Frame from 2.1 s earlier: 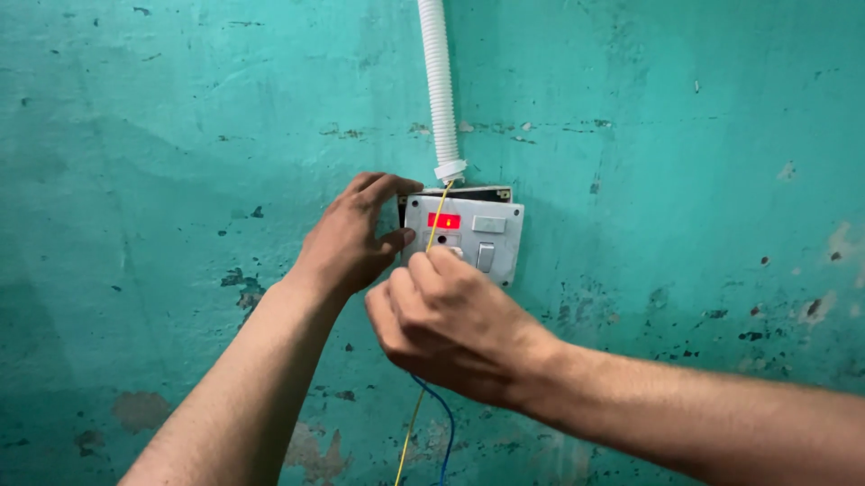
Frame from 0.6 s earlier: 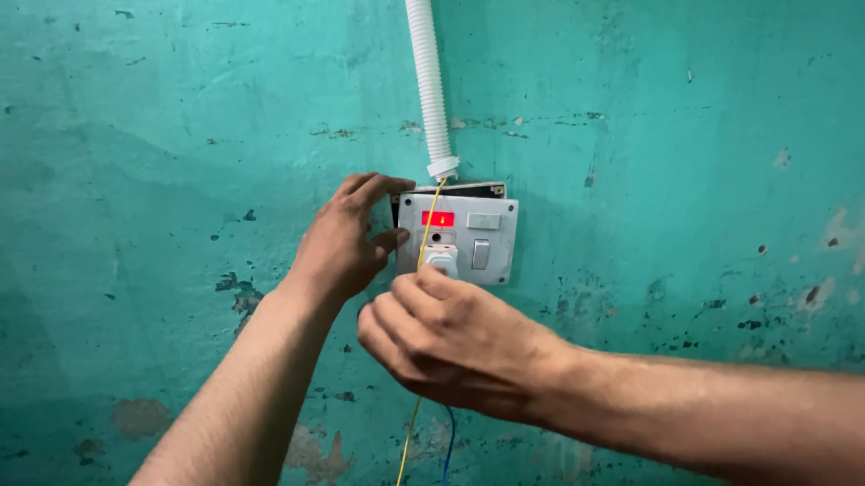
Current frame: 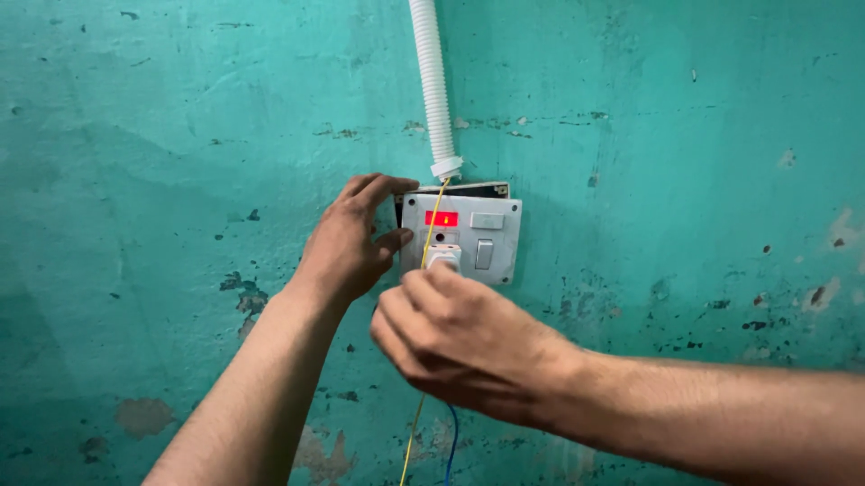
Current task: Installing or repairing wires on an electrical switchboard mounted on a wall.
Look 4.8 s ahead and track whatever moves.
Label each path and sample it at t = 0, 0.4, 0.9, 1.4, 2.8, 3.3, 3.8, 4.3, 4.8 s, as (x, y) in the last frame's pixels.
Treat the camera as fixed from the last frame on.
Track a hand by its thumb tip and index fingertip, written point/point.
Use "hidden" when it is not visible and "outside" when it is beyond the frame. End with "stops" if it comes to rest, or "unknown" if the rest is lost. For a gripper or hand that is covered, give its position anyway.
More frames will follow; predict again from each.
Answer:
left hand: (405, 236)/(411, 186) (406, 238)/(410, 184) (409, 236)/(413, 181) (411, 237)/(414, 182) (396, 273)/(390, 259) (402, 277)/(401, 272) (399, 278)/(395, 270) (407, 272)/(397, 272) (404, 279)/(399, 266)
right hand: (415, 336)/(418, 317) (422, 345)/(426, 324) (418, 331)/(436, 320) (441, 357)/(458, 354) (440, 205)/(440, 177) (446, 207)/(440, 176) (450, 205)/(440, 176) (449, 213)/(442, 180) (458, 222)/(443, 170)

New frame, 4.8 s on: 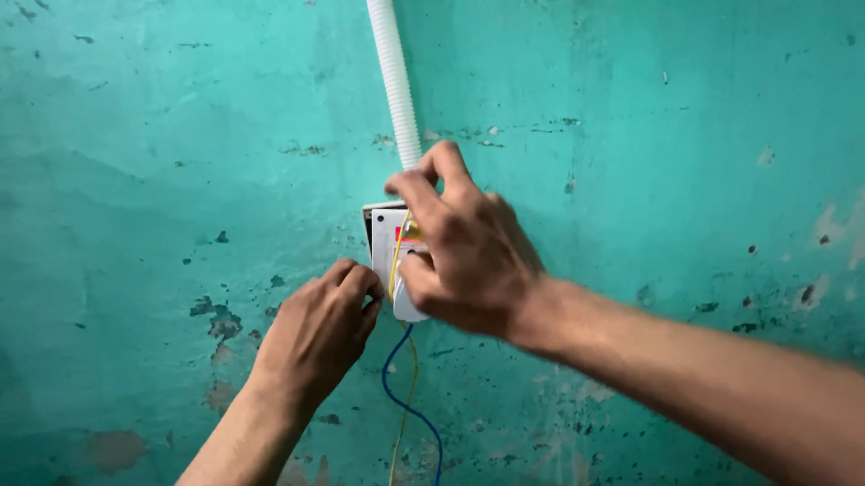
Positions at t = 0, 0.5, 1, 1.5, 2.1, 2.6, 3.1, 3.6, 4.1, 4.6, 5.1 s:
yellow-handled screwdriver: (416, 231) (416, 407) (392, 334) (387, 325) hidden hidden hidden hidden hidden hidden hidden
left hand: (376, 309)/(371, 295) (372, 314)/(396, 206) (379, 316)/(391, 205) (371, 325)/(388, 201) (381, 323)/(387, 203) (352, 299)/(387, 208) (345, 292)/(386, 208) (370, 317)/(385, 209) stops
right hand: (425, 251)/(407, 197) (384, 430)/(411, 398) (399, 377)/(399, 347) (407, 372)/(400, 337) (407, 364)/(405, 348) (340, 367)/(351, 352) (365, 366)/(383, 361) (363, 387)/(369, 366) (376, 378)/(378, 355) (372, 371)/(376, 331) (389, 372)/(403, 356)

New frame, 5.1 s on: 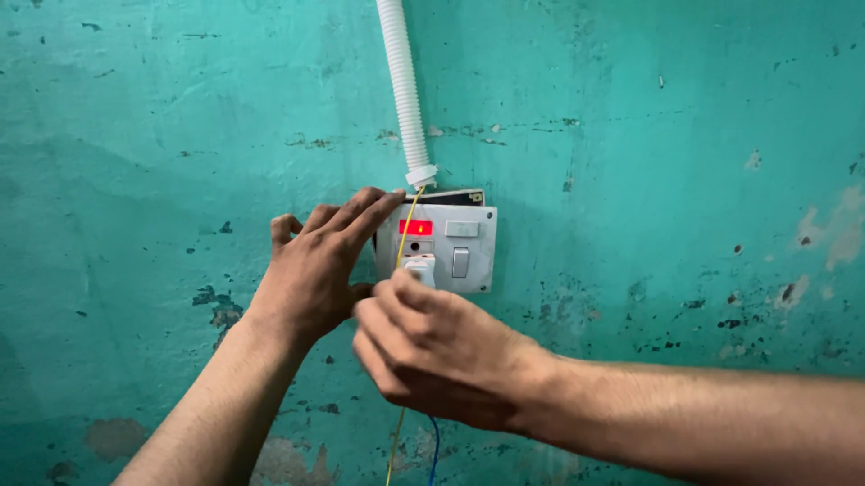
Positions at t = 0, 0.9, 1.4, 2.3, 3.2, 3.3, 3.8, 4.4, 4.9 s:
yellow-handled screwdriver: hidden hidden hidden (469, 225) (456, 220) (457, 220) (459, 222) (455, 224) (452, 224)
left hand: (382, 296)/(398, 191) (373, 286)/(397, 191) (387, 295)/(396, 191) (381, 288)/(398, 181) (380, 283)/(374, 282) (375, 284)/(374, 281) (377, 286)/(373, 288) (395, 288)/(383, 280) (373, 290)/(359, 285)
right hand: (403, 343)/(417, 327) (390, 333)/(409, 316) (392, 337)/(409, 329) (470, 222)/(455, 205) (475, 226)/(465, 212) stops

